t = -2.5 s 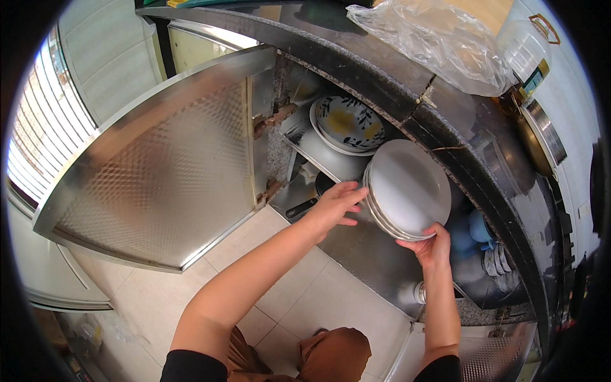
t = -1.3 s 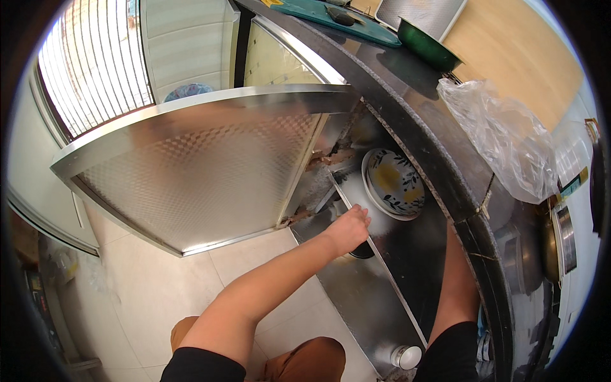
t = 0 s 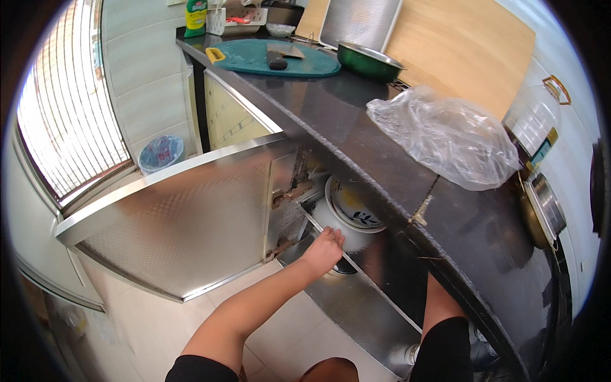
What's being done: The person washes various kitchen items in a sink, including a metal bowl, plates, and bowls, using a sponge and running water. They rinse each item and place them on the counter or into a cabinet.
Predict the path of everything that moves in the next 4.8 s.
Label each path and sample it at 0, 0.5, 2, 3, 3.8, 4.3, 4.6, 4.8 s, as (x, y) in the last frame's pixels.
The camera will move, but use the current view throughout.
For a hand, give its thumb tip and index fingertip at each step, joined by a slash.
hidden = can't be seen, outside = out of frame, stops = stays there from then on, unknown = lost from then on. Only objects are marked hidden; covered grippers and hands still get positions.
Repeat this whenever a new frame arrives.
left cabinet door: (181, 224) (181, 224) (233, 294) (397, 308) stops
steel basin with green outside: (368, 61) (368, 61) (368, 61) (368, 61) (383, 60) (537, 69) hidden hidden
left hand: (333, 252)/(339, 237) (323, 259)/(331, 249) (183, 328)/(183, 307) (376, 329)/(358, 330) (355, 78)/(355, 80) (493, 71)/(494, 74) unknown

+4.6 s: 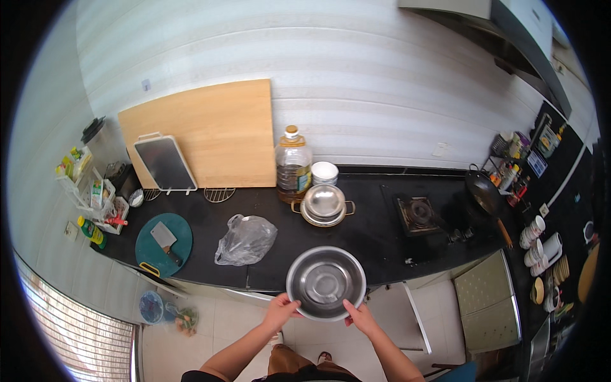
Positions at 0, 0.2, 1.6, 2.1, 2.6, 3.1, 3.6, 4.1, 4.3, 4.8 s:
steel basin with green outside: (326, 283) (355, 295) (498, 314) (547, 329) (497, 310) (402, 304) (322, 281) (306, 267) stops
left hand: (298, 300)/(300, 299) (328, 311)/(329, 310) (480, 306)/(478, 304) (504, 292)/(504, 283) (488, 303)/(474, 300) (384, 319)/(377, 311) (309, 299)/(301, 293) (296, 288)/(285, 281) (292, 287)/(282, 280) (293, 282)/(285, 279)
right hand: (345, 303)/(344, 306) (367, 315)/(366, 319) (486, 331)/(482, 331) (533, 343)/(533, 342) (493, 326)/(490, 328) (417, 310)/(412, 316) (374, 270)/(372, 268) (338, 214)/(341, 218) (336, 214)/(340, 218) (341, 209)/(344, 211)

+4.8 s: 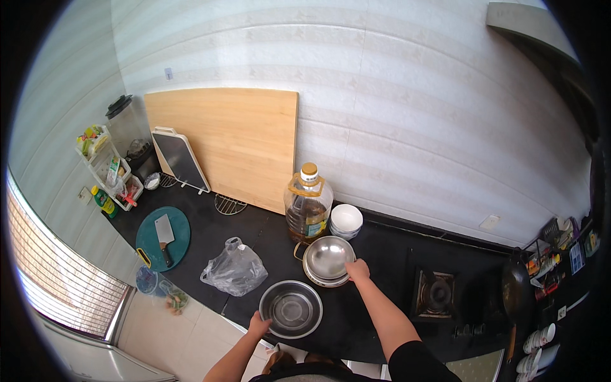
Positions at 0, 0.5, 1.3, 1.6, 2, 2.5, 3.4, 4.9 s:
left cabinet door: (241, 329) (241, 329) (241, 329) (241, 329) (241, 329) (241, 329) (241, 329) (256, 324)
shiny steel bowls: (330, 259) (325, 265) (295, 310) stops
white dish stacked on patterned plates: (325, 281) (325, 281) (325, 281) (325, 281) (327, 264) (328, 262) (324, 261) (269, 371)
left hand: (271, 321)/(266, 314) (268, 319)/(265, 315) (278, 318)/(267, 317) (278, 317)/(267, 317) (278, 317)/(266, 317) (278, 317)/(266, 317) (279, 317)/(266, 319) (274, 334)/(270, 334)
right hand: (349, 263)/(353, 265) (344, 272)/(346, 269) (321, 296)/(330, 295) (345, 279)/(355, 276) (342, 273)/(354, 269) (347, 269)/(355, 264) (349, 265)/(356, 263) (366, 331)/(367, 321)

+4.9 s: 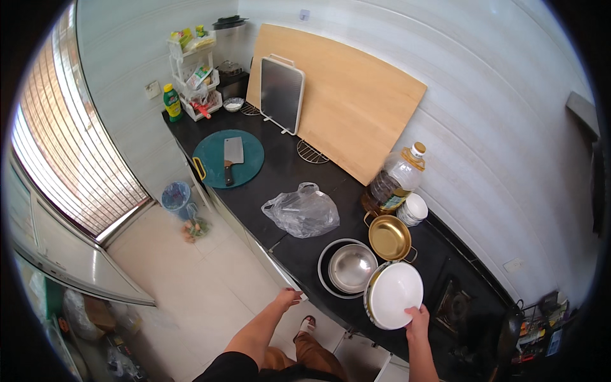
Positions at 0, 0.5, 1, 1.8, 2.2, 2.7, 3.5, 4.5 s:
left cabinet door: (283, 277) (231, 264) (209, 255) (218, 257) stops
white dish stacked on patterned plates: (394, 295) (285, 319) (279, 273) hidden hidden hidden hidden hidden
gold two-handled pot: (390, 238) (390, 238) (390, 238) (390, 238) (390, 238) (390, 238) (388, 240) (425, 282)
left hand: (303, 292)/(297, 292) (213, 301)/(210, 297) (192, 273)/(187, 254) (201, 269)/(193, 253) (203, 269)/(193, 252) (207, 279)/(195, 257) (283, 291)/(277, 280) (318, 286)/(316, 274)
right hand: (408, 310)/(410, 302) (303, 330)/(306, 321) (291, 285)/(295, 281) (302, 230)/(302, 230) (300, 237)/(301, 237) (279, 305)/(279, 298) (388, 257)/(382, 258) (418, 306)/(426, 301)

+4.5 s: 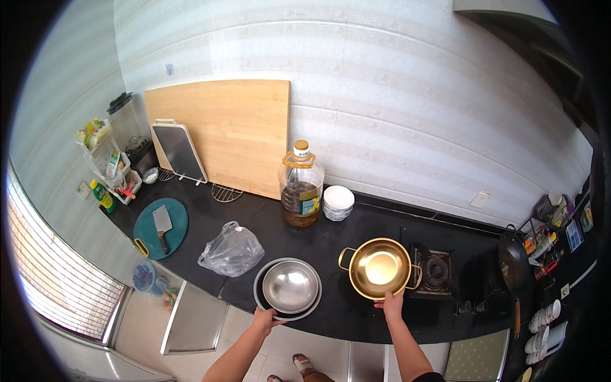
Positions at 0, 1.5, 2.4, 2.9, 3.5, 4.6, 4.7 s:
steel basin with green outside: (287, 290) (382, 319) (388, 315) (317, 350) (276, 359) (229, 380) (235, 378)
shiny steel bowls: (290, 286) (392, 316) (400, 310) (324, 351) (277, 356) (222, 375) (230, 372)
gold two-handled pot: (380, 268) (519, 301) (483, 278) (323, 340) (282, 360) (232, 380) (237, 377)
left hand: (277, 313)/(272, 302) (351, 335)/(354, 328) (355, 332)/(353, 324) (292, 355)/(293, 350) (253, 368)/(250, 363) outside outside/(224, 381)
right hand: (388, 291)/(395, 283) (504, 319)/(510, 313) (481, 302)/(491, 289) (349, 346)/(349, 341) (310, 367)/(311, 359) outside/(260, 378) (269, 381)/(267, 376)

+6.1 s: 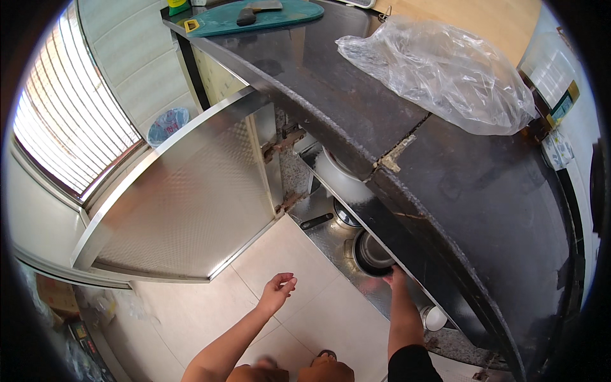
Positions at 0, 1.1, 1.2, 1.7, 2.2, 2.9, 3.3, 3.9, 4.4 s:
right cabinet door: (458, 372) (458, 372) (458, 372) (458, 372) (458, 372) (458, 372) outside (387, 374) (429, 336)
stack of small white bowls: (558, 149) (558, 149) (558, 149) (539, 155) (553, 175) hidden hidden hidden hidden
left hand: (295, 280)/(292, 277) (396, 376)/(413, 297) (450, 358)/(482, 256) (550, 211)/(542, 149) (559, 225)/(554, 175) unknown
right hand: (392, 264)/(393, 264) (578, 263)/(570, 239) (586, 222)/(571, 217) (540, 164)/(528, 173) (552, 192)/(545, 186) unknown

